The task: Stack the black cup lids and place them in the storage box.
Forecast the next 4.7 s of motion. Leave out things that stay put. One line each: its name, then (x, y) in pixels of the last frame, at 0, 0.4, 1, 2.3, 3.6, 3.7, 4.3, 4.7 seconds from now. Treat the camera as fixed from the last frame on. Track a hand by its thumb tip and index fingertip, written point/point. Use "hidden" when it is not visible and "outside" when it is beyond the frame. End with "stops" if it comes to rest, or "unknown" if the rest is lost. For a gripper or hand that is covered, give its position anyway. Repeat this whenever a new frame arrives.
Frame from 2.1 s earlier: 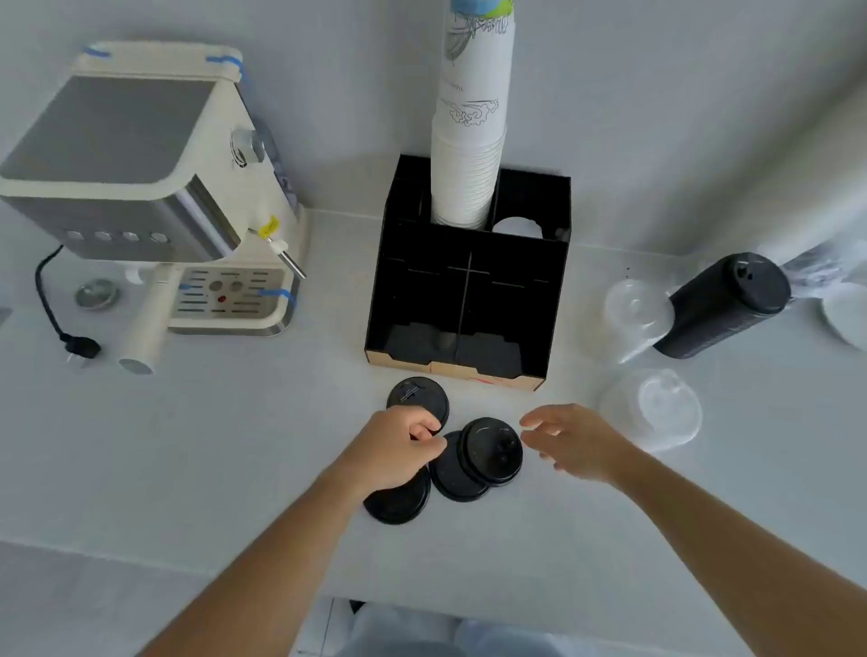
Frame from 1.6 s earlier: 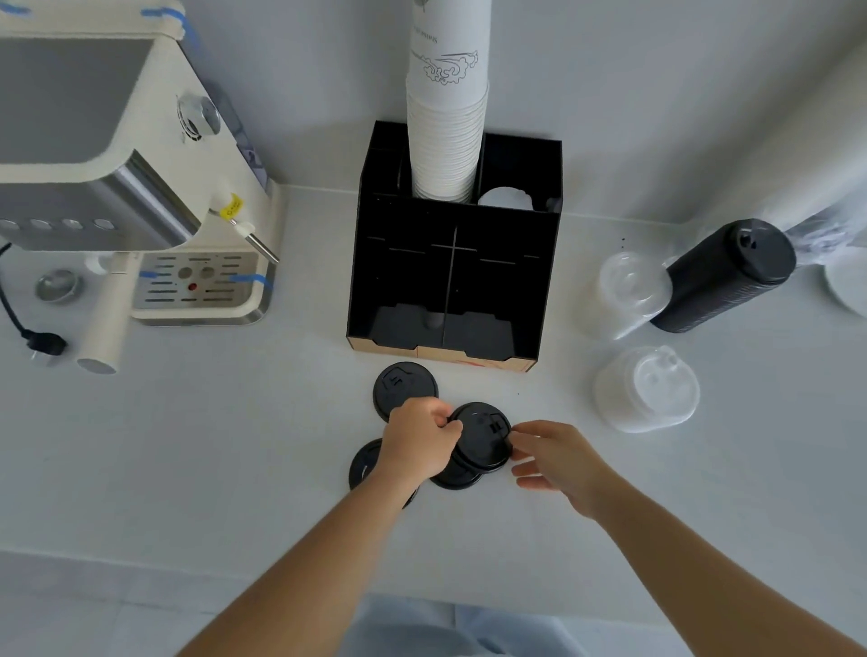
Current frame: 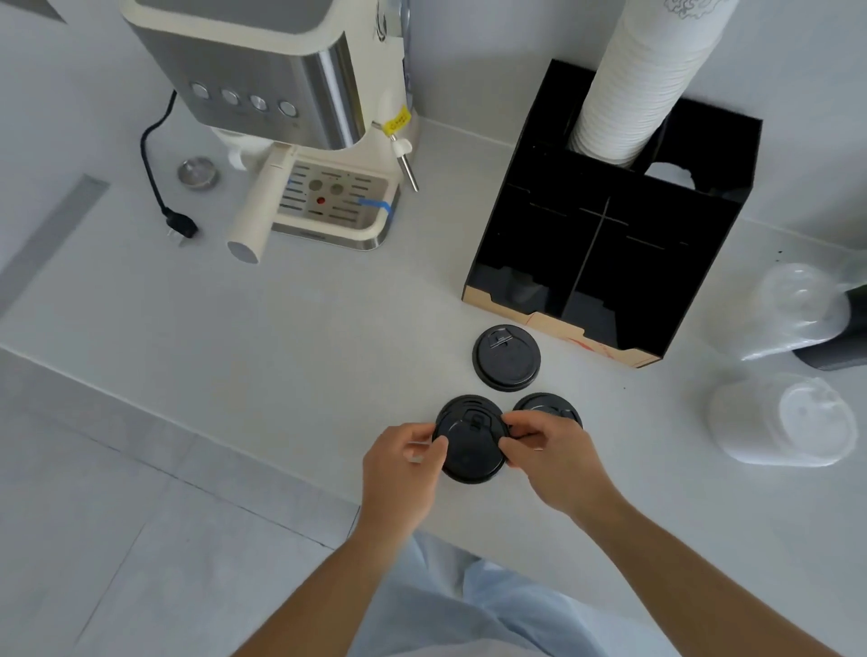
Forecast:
black cup lid: (471, 443) (471, 430) (465, 427) (471, 426) (552, 430) (553, 430) (547, 432) (546, 433)
left hand: (442, 438)/(445, 433) (443, 427)/(449, 421) (439, 423)/(437, 426) (438, 412)/(457, 400) (532, 406)/(536, 393) (532, 407)/(535, 394) (522, 418)/(527, 403) (524, 421)/(529, 417)
right hand: (505, 442)/(499, 423) (502, 432)/(493, 414) (487, 418)/(485, 391) (494, 431)/(501, 415) (575, 446)/(579, 438) (576, 442)/(580, 437) (568, 453)/(573, 455) (569, 450)/(571, 453)

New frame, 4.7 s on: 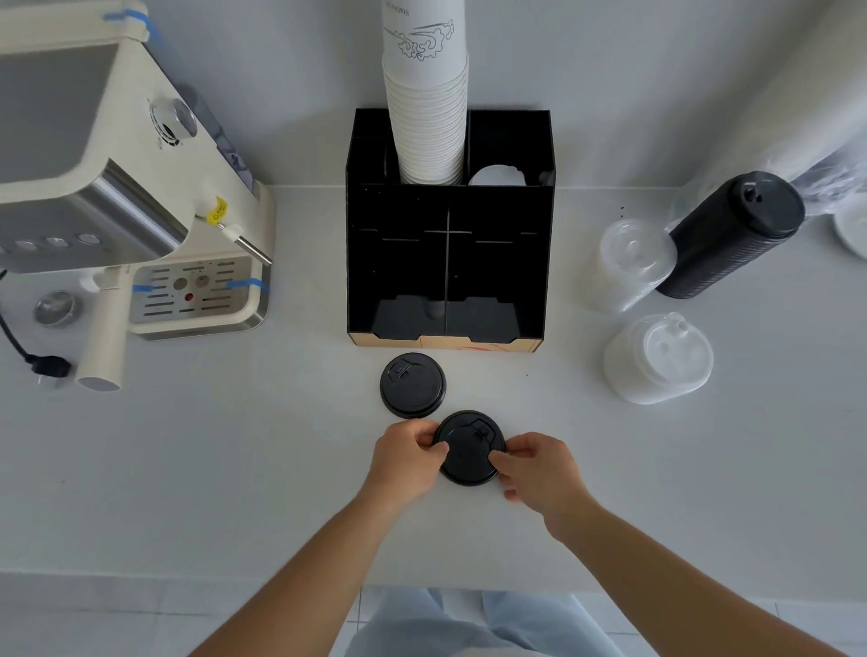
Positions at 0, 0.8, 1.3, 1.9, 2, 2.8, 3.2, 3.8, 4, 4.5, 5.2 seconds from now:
black cup lid: (469, 447) (450, 412) (417, 387) (419, 388) (420, 389) (427, 406) (449, 385) (495, 302) (488, 290) (502, 321) (484, 304)
left hand: (443, 444)/(449, 437) (422, 428)/(421, 426) (389, 402)/(377, 433) (388, 396)/(391, 407) (388, 395)/(389, 406) (396, 413)/(398, 415) (415, 395)/(402, 381) (475, 321)/(489, 326) (469, 295)/(470, 305) (464, 254)/(479, 289) (449, 255)/(464, 291)
right hand: (494, 455)/(498, 456) (468, 390)/(461, 381) (432, 363)/(426, 350) (430, 367)/(427, 350) (431, 367)/(428, 355) (444, 395)/(443, 382) (470, 376)/(467, 357) (506, 289)/(501, 267) (496, 274)/(495, 256) (490, 291)/(499, 297) (483, 281)/(499, 290)

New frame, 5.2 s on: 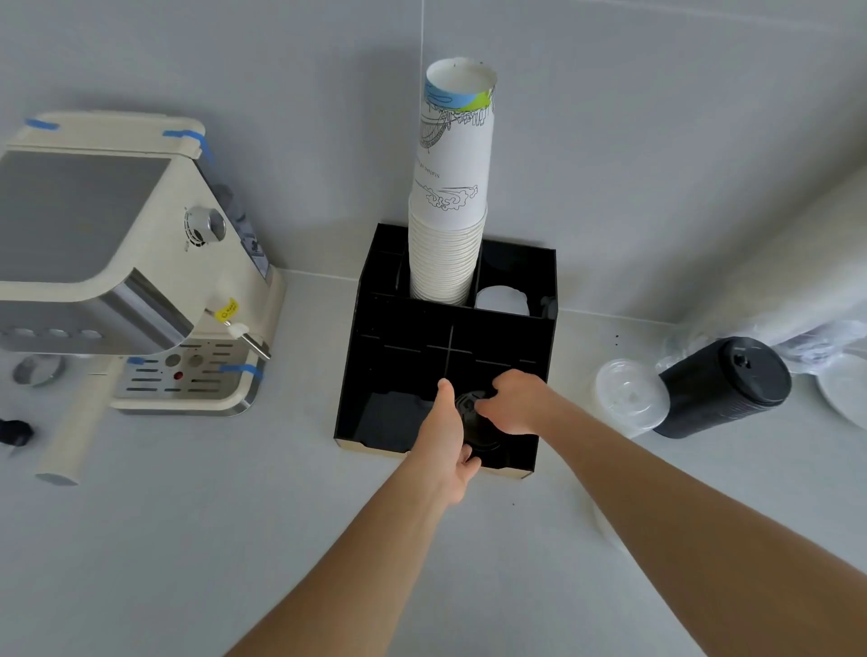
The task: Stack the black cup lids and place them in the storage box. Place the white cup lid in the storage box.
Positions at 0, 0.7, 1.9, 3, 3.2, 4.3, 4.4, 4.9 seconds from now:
stack of white cup lids: (606, 524) (606, 524) (669, 505) (711, 501) (692, 492) (527, 294) (530, 280) (532, 253)
left hand: (450, 377)/(460, 407) (475, 508)/(500, 514) (667, 515)/(656, 493) (701, 519)/(658, 482) (694, 511)/(628, 466) (523, 310)/(494, 306) (529, 292)/(496, 289) (529, 256)/(521, 261)
right hand: (480, 401)/(495, 413) (665, 499)/(637, 498) (710, 507)/(671, 479) (746, 496)/(714, 479) (729, 493)/(697, 475) (552, 286)/(557, 251) (555, 273)/(556, 239) (556, 248)/(558, 226)

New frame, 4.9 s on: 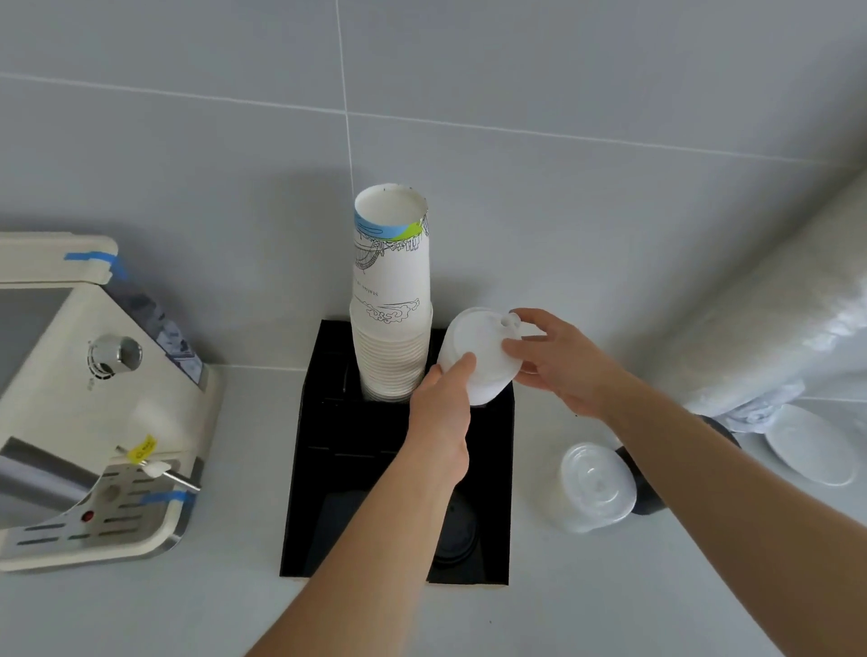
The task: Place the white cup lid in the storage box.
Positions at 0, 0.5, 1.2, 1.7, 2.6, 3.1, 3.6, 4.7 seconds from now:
stack of white cup lids: (480, 354) (481, 355) (478, 355) (466, 368) stops
left hand: (477, 358)/(470, 358) (473, 353)/(463, 349) (463, 348)/(440, 347) (470, 377)/(465, 363) (443, 412)/(450, 386) (461, 414)/(452, 372) (493, 504)/(498, 496) (583, 474)/(560, 481)
right hand: (503, 346)/(502, 320) (503, 352)/(505, 336) (498, 354)/(504, 340) (490, 372)/(496, 347) (481, 388)/(492, 358) (496, 392)/(500, 360) (627, 482)/(622, 458) (605, 490)/(604, 488)

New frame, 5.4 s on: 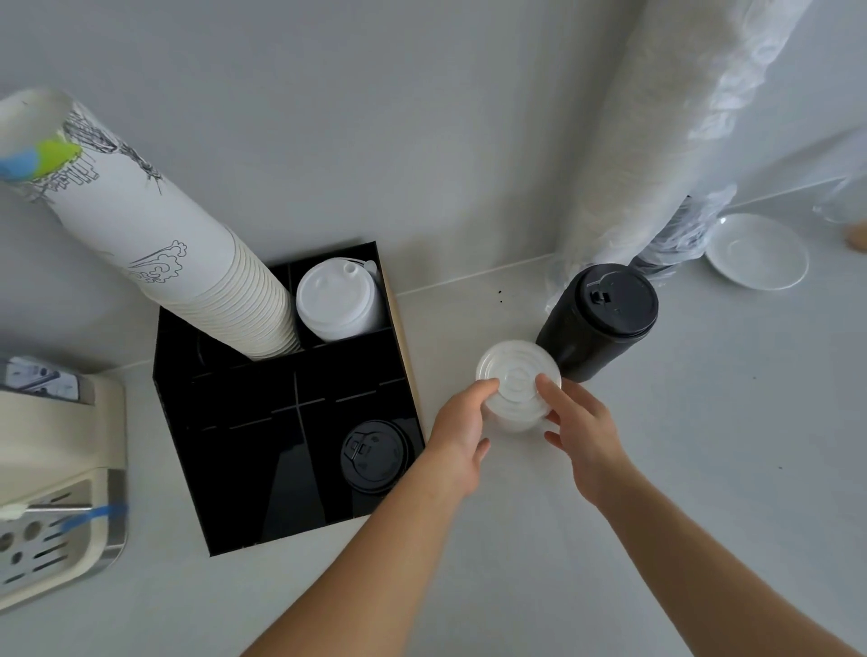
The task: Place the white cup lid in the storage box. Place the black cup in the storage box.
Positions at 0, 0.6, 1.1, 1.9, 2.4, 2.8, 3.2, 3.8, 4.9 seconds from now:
stack of translucent cup lids: (518, 383) (531, 397) (500, 423) (245, 497) (257, 489) (262, 477) (270, 482) (262, 485) (262, 484)
left hand: (500, 382)/(497, 387) (510, 407)/(516, 415) (472, 454)/(470, 425) (211, 537)/(216, 501) (216, 522)/(225, 502) (234, 517)/(247, 496) (245, 516)/(255, 513) (222, 520)/(241, 520) (299, 511)/(329, 487)
right hand: (536, 377)/(534, 379) (553, 397)/(542, 395) (532, 436)/(512, 411) (211, 491)/(235, 467) (207, 480)/(235, 449) (243, 469)/(247, 439) (275, 457)/(267, 451) (272, 460)/(272, 439) (552, 425)/(523, 419)

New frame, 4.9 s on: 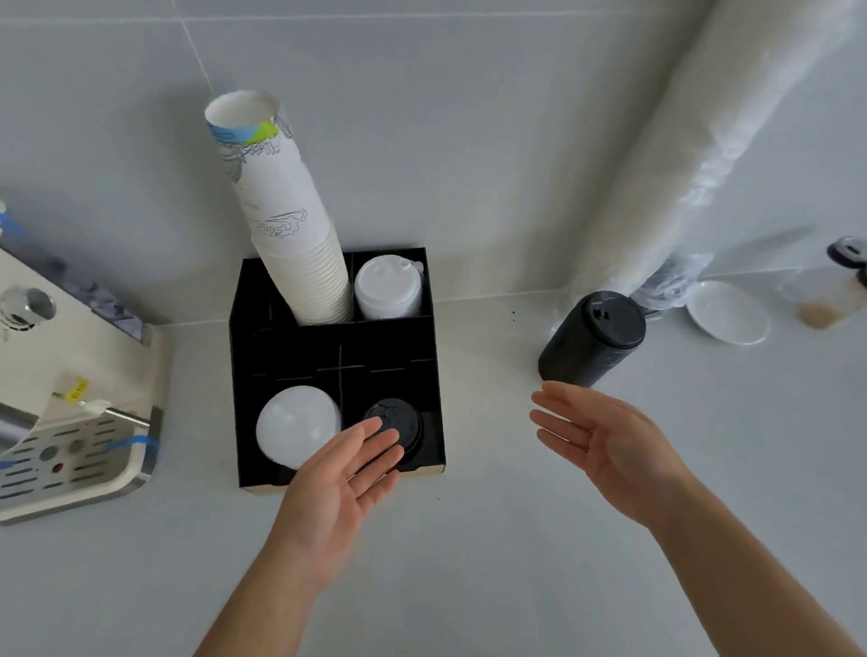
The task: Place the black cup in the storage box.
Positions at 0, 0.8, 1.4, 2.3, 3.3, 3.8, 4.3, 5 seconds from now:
tall black lidded cup: (592, 340) (592, 340) (591, 348) (592, 364) (575, 403) (515, 436) (431, 412) (400, 382)
left hand: (359, 433)/(381, 423) (588, 377)/(568, 374) (619, 330)/(586, 336) (549, 360)/(552, 389) (543, 406)/(541, 419) (449, 468)/(467, 468) (348, 454)/(392, 454) (337, 410)/(366, 422)
right hand: (568, 398)/(543, 393) (670, 321)/(656, 312) (611, 321)/(596, 308) (624, 337)/(607, 334) (619, 375)/(597, 372) (557, 415)/(520, 408) (444, 384)/(418, 386) (397, 346)/(382, 352)

